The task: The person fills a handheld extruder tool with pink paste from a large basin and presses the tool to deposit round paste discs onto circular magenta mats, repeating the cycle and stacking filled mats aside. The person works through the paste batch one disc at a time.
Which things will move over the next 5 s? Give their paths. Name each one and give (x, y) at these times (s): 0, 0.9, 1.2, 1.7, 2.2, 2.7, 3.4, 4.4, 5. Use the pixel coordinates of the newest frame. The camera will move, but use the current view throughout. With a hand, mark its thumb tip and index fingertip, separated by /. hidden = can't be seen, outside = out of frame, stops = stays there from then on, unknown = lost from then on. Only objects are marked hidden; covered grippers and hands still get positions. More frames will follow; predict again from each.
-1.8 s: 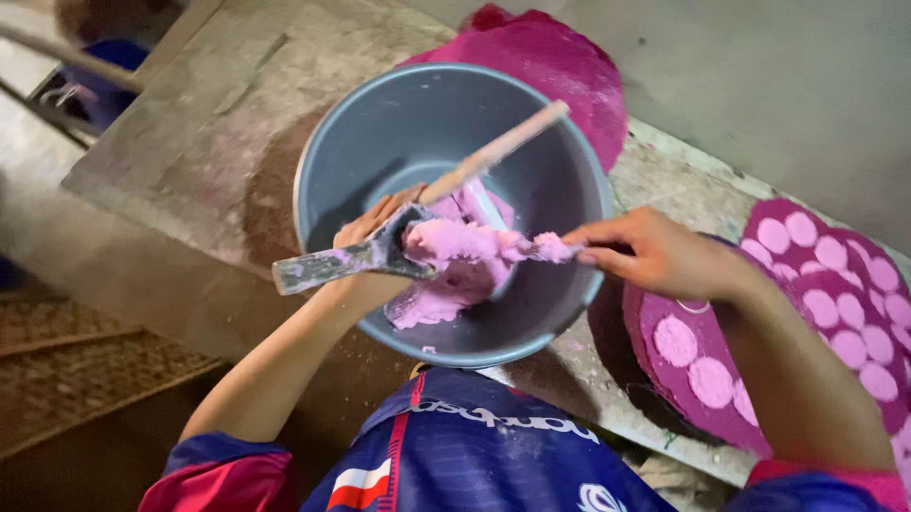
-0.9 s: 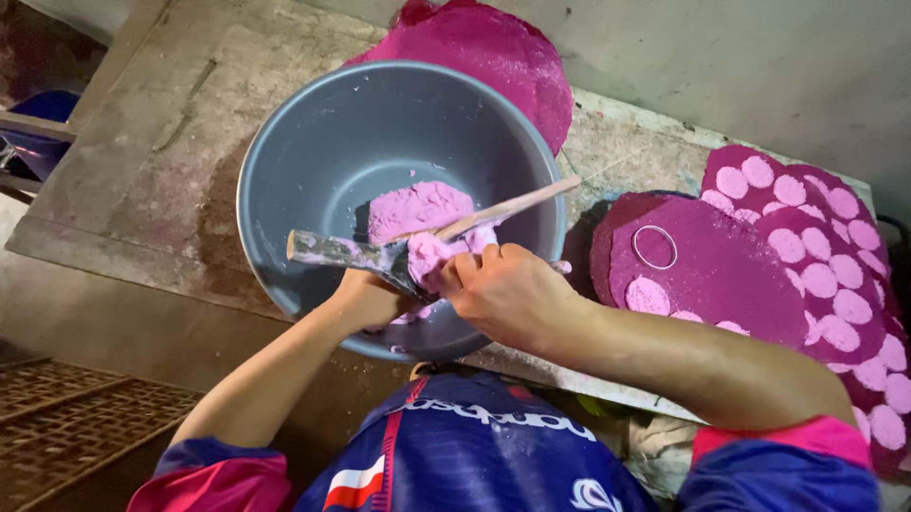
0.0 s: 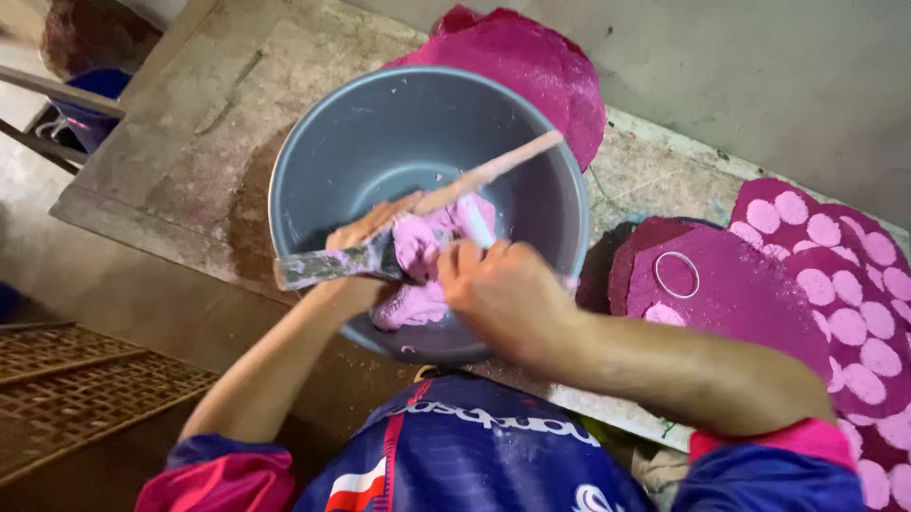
dark two-handled extruder body with brass barrel: (387, 253) (352, 215) (253, 175) (501, 328) (628, 410) (702, 357) (758, 370) (685, 337) (641, 322)
wooden two-handled plunger with white piston: (444, 196) (360, 117) (271, 106) (670, 294) (770, 472) (760, 421) (822, 448) (748, 329) (675, 311)
narrow metal spatula: (444, 259) (435, 233) (410, 284) (405, 305) stops
thin white ring mold: (676, 274) (676, 274) (676, 274) (676, 274) (676, 274) (676, 274) (620, 314) (652, 327) (652, 327)
left hand: (416, 263)/(416, 200) (379, 213)/(352, 174) (299, 191)/(277, 162) (542, 366)/(554, 333) (653, 438)/(648, 384) (649, 289)/(657, 259) (590, 342)/(602, 323) (646, 236)/(668, 220) (587, 218)/(601, 222)
right hand: (480, 287)/(476, 263) (449, 247)/(446, 223) (445, 307)/(426, 280) (702, 278)/(615, 208) (765, 496)/(816, 459) (762, 499)/(708, 392) (776, 490)/(726, 404) (785, 385)/(717, 406) (714, 351)/(689, 412)

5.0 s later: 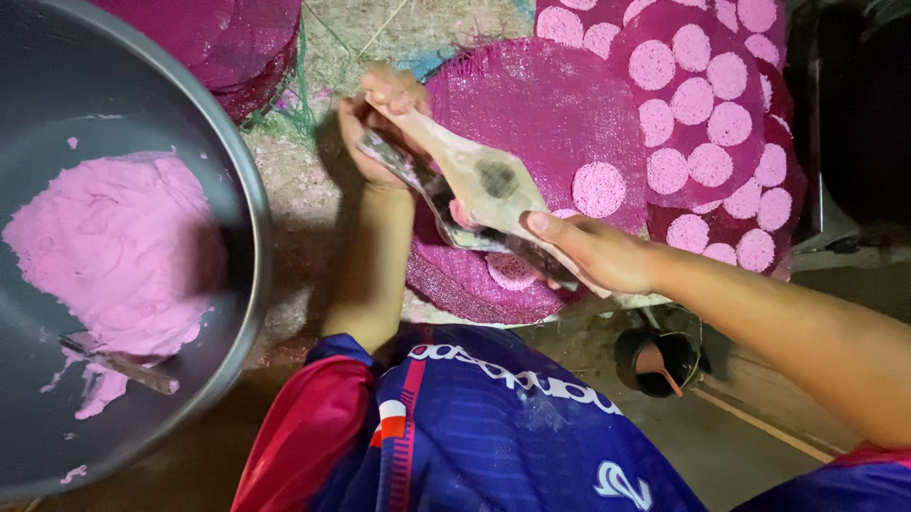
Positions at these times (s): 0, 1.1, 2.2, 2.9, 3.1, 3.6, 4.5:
dark two-handled extruder body with brass barrel: (458, 210) (472, 183) (604, 162) (475, 143) (446, 146) (461, 121) (460, 114)
wooden two-handled plunger with white piston: (491, 181) (510, 163) (669, 191) (499, 106) (465, 117) (481, 101) (479, 92)
thin white ring mold: (463, 219) (463, 219) (453, 158) stops
left hand: (347, 99)/(369, 96) (389, 66)/(410, 68) (453, 201)/(433, 111) (332, 20)/(378, 41) (306, 43)/(348, 61) (342, 17)/(370, 39) (335, 3)/(371, 29)
right hand: (536, 217)/(540, 276) (546, 203)/(551, 245) (683, 251)/(607, 195) (544, 133)/(542, 188) (506, 141)/(523, 186) (516, 126)/(533, 140) (508, 120)/(519, 128)

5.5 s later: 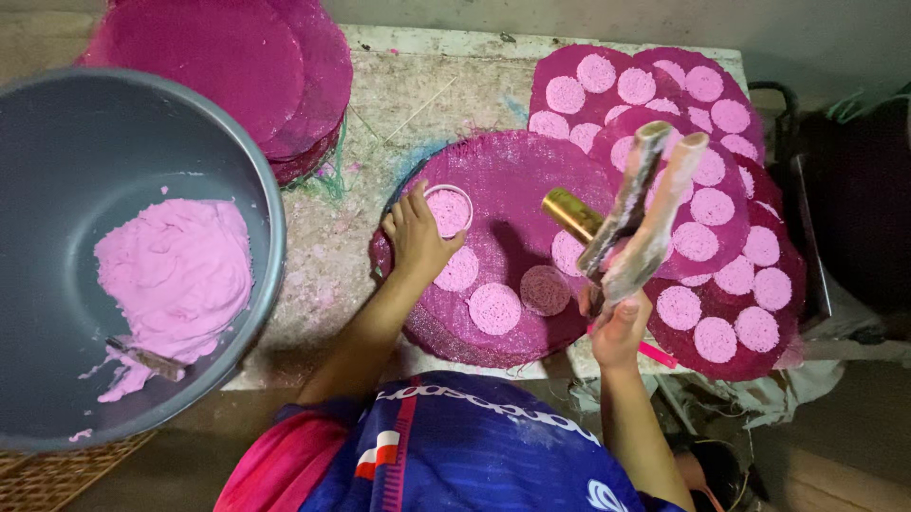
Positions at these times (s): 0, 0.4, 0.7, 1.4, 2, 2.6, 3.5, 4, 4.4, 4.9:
dark two-handled extruder body with brass barrel: (605, 245) (623, 259) (561, 264) (461, 434) (65, 368) (87, 344) (96, 316) (152, 312) (154, 307) (158, 296)
wooden two-handled plunger with white piston: (636, 259) (655, 275) (601, 287) (529, 436) (85, 234) (47, 253) (72, 229) (151, 243) (156, 234) (179, 231)
narrow metal spatula: (147, 358) (147, 358) (147, 358) (147, 358) (147, 358) (160, 334) (181, 293) (110, 323) (98, 325) (80, 326)
thin white ring mold: (447, 210) (487, 215) (510, 237) stops
left hand: (463, 234)/(422, 181) (494, 246)/(461, 180) (533, 312)/(534, 245) (426, 455)/(428, 426) (155, 349)/(161, 335) (121, 306)/(69, 288) (125, 303)/(45, 266) (193, 310)/(149, 269) (172, 288)/(123, 244) (196, 291)/(162, 247)
right hand: (637, 310)/(597, 274) (654, 330)/(613, 292) (593, 353)/(595, 326) (576, 449)/(576, 406) (216, 254)/(174, 229) (257, 265)/(265, 257) (267, 264)/(250, 256) (254, 297)/(227, 288) (209, 306)/(184, 289) (178, 299)/(157, 282)

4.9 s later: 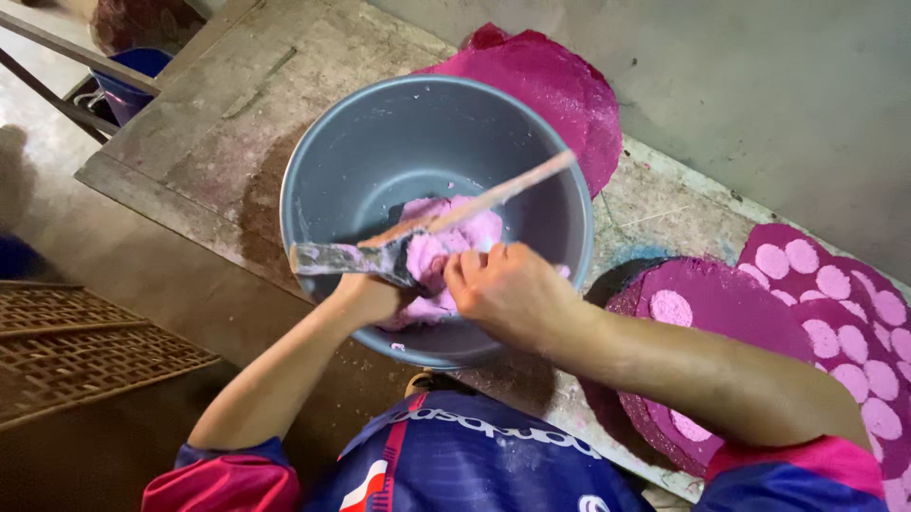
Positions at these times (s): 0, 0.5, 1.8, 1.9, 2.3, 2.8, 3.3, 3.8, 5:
dark two-handled extruder body with brass barrel: (401, 259) (360, 216) (261, 199) (297, 208) (483, 319) (615, 407) (788, 388) (687, 412) (684, 354)
wooden two-handled plunger with white piston: (448, 220) (382, 131) (304, 128) (343, 141) (642, 311) (716, 447) (850, 437) (726, 432) (709, 360)
narrow metal spatula: (450, 267) (433, 257) (422, 253) (401, 267) (438, 257) stops
thin white ring mold: (716, 360) (716, 360) (716, 360) (716, 360) (716, 360) (716, 360) (669, 354) (692, 371) (692, 371)
left hand: (432, 271)/(425, 225) (388, 201)/(360, 171) (309, 226)/(310, 192) (333, 244)/(342, 212) (507, 362)/(522, 335) (634, 453)/(650, 424) (642, 365)/(657, 348) (684, 299)/(735, 303) (661, 251)/(666, 260)
right hand: (477, 278)/(469, 257) (445, 271)/(440, 243) (453, 284)/(443, 247) (439, 274)/(428, 245) (656, 313)/(610, 247) (708, 484)/(734, 413) (823, 507)/(753, 437) (777, 483)/(691, 469) (732, 394)/(709, 422)

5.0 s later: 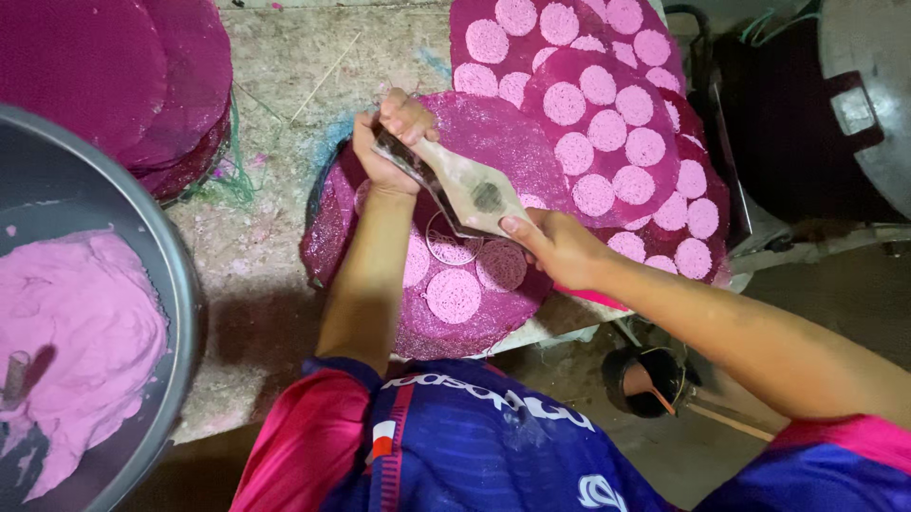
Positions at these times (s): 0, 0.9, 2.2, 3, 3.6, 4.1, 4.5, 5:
dark two-handled extruder body with brass barrel: (458, 206) (462, 199) (621, 256) (482, 178) (480, 169) (486, 172) (489, 152) (500, 130)
wooden two-handled plunger with white piston: (481, 196) (487, 187) (654, 282) (497, 155) (495, 150) (498, 152) (500, 134) (517, 124)
thin white ring mold: (453, 239) (453, 239) (466, 179) (475, 192) stops
left hand: (370, 110)/(384, 115) (379, 112)/(392, 116) (472, 211)/(467, 189) (365, 76)/(403, 99) (377, 71)/(407, 99) (379, 79)/(406, 101) (380, 61)/(411, 78) (430, 133)/(433, 135)
right hand: (510, 221)/(519, 246) (512, 211)/(523, 240) (652, 329)/(600, 301) (531, 170)/(542, 217) (523, 164)/(539, 182) (522, 163)/(541, 192) (527, 149)/(541, 171) (543, 143)/(540, 170)

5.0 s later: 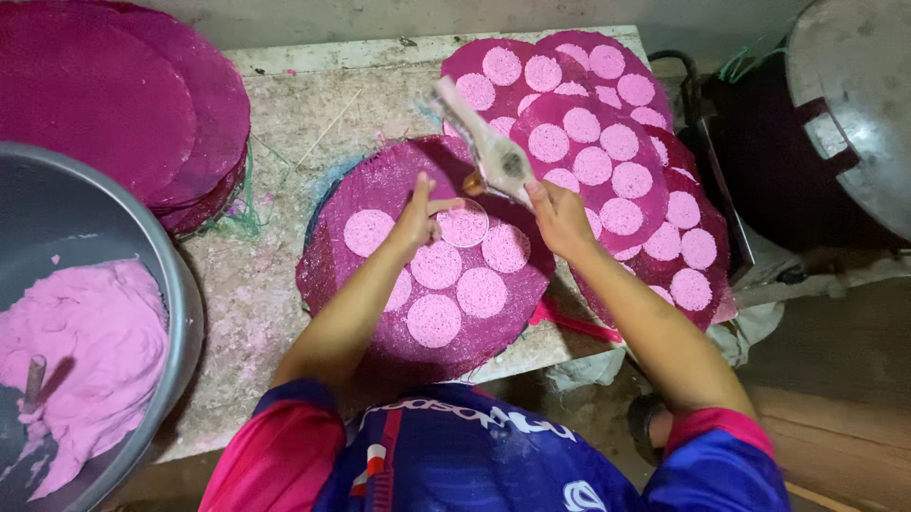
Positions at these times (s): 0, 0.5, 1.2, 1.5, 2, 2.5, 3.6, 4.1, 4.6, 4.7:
dark two-handled extruder body with brass barrel: (491, 168) (556, 207) (454, 374) (422, 430) (150, 462) outside outside (37, 416) (42, 417) (50, 403)
wooden two-handled plunger with white piston: (507, 162) (578, 204) (484, 366) (490, 434) (401, 455) outside outside (33, 311) (26, 305) (46, 293)
narrow metal spatula: (34, 384) (34, 384) (34, 384) (34, 384) (34, 384) (34, 384) (169, 368) (39, 357) outside outside
thin white ring mold: (463, 222) (461, 220) (405, 181) stops
left hand: (427, 173)/(435, 176) (472, 249)/(443, 171) (494, 380)/(510, 367) (436, 428)/(452, 406) (209, 498)/(247, 466) (24, 416)/outside (8, 396)/outside (79, 388)/outside (65, 380)/(17, 342) (58, 381)/(3, 335)
right hand: (530, 179)/(533, 205) (595, 239)/(561, 250) (532, 392)/(546, 342) (533, 455)/(520, 384) (446, 418)/(446, 384) (126, 326)/(71, 308) (227, 351)/(231, 346) (146, 310)/(137, 303) (131, 387)/(111, 377) (89, 408)/(74, 396)

